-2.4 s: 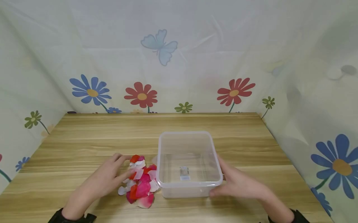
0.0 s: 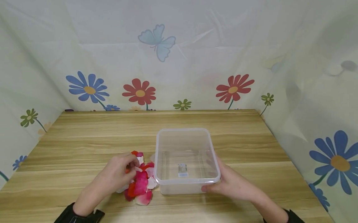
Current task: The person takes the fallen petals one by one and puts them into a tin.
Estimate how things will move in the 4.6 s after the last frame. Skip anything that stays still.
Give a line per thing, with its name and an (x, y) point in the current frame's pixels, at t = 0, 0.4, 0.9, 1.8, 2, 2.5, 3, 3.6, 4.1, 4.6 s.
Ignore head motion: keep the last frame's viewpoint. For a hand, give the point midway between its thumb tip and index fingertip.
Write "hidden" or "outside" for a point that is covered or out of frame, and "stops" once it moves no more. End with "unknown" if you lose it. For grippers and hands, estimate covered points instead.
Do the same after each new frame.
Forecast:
pale pink petal: (138, 169) (140, 169) (142, 165) (150, 154) (159, 155) (167, 166) (193, 160) stops
left hand: (142, 167) (144, 166) (145, 163) (151, 152) (158, 154) (168, 161) (162, 155) (157, 156) (153, 162) (151, 182)

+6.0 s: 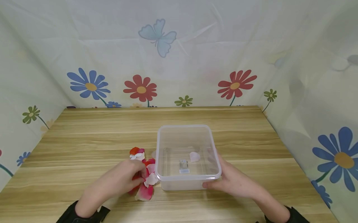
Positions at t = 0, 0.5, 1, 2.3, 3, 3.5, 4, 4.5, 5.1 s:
bright pink petal: (142, 175) (142, 174) (144, 171) (150, 162) (161, 154) (168, 158) (169, 172) stops
left hand: (149, 179) (149, 176) (149, 172) (153, 164) (164, 154) (174, 157) (170, 152) (159, 152) (152, 169)

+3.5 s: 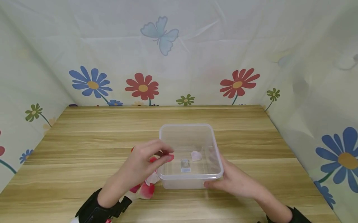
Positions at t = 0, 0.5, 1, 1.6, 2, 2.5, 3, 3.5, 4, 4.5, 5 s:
bright pink petal: (170, 157) (171, 171) stops
magenta petal: (145, 171) (145, 171) (145, 171) (145, 171) (145, 171) (145, 168) (143, 163) (142, 158) (142, 154) (154, 148) (171, 159)
left hand: (176, 156) (172, 151) (161, 151) (153, 168) (154, 170) (152, 165) (150, 160) (149, 155) (148, 153) (158, 148) (174, 158)

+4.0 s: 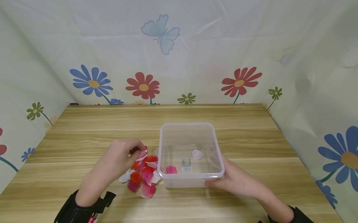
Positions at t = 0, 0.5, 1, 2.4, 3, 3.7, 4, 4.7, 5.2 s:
magenta petal: (143, 154) (155, 147) (171, 158) (173, 150) stops
left hand: (149, 152) (159, 147) (175, 158) (163, 152) (156, 167) (156, 175) (155, 174) (154, 171) (154, 169)

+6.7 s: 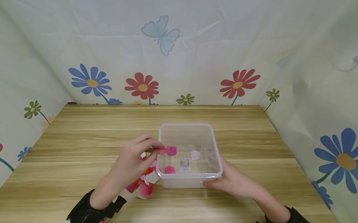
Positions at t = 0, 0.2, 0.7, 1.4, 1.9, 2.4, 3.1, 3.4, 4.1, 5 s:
pink petal with pale edge: (163, 151) (167, 153) (174, 178) stops
red petal: (148, 171) (148, 171) (148, 171) (148, 171) (148, 171) (148, 171) (148, 171) (148, 169) (146, 166) (148, 154)
left hand: (166, 150) (170, 151) (168, 151) (157, 151) (157, 168) (158, 173) (157, 169) (156, 169) (153, 166) (154, 155)

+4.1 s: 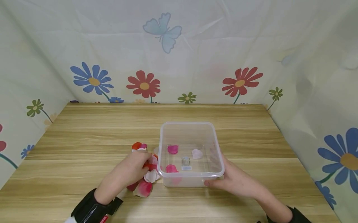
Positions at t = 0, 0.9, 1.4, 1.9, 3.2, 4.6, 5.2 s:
red petal: (147, 165) (150, 153) (159, 146) (171, 154) (174, 162) stops
left hand: (154, 164) (156, 154) (163, 149) (176, 157) (165, 147) (155, 188) (154, 187)

